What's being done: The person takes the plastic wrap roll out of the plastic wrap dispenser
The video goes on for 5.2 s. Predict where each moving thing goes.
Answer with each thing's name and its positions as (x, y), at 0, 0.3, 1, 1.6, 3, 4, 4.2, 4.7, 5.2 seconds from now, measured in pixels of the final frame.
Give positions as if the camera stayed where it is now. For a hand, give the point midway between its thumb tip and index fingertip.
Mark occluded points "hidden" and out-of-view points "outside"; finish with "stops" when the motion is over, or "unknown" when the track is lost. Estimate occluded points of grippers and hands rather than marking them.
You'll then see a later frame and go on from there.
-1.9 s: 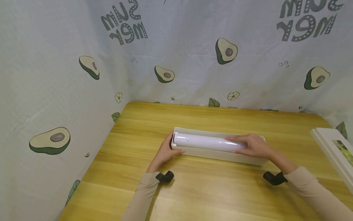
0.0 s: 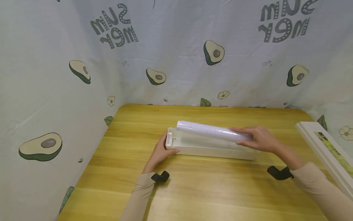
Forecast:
white plastic wrap roll: (216, 132) (219, 131) (229, 130) (237, 129) (251, 130) (263, 131) (265, 131) (269, 132) (275, 134)
right hand: (241, 138) (244, 137) (255, 139) (264, 139) (278, 141) (290, 143) (292, 144) (296, 145) (302, 148)

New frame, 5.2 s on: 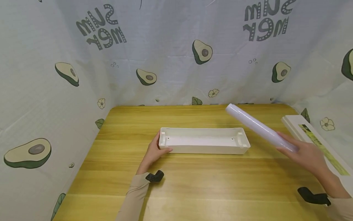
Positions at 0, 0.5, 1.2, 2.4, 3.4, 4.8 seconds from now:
white plastic wrap roll: (261, 128) (266, 130) (271, 133) (282, 138) (290, 141) (291, 142)
right hand: (286, 140) (291, 142) (297, 144) (307, 152) (315, 154) (316, 155)

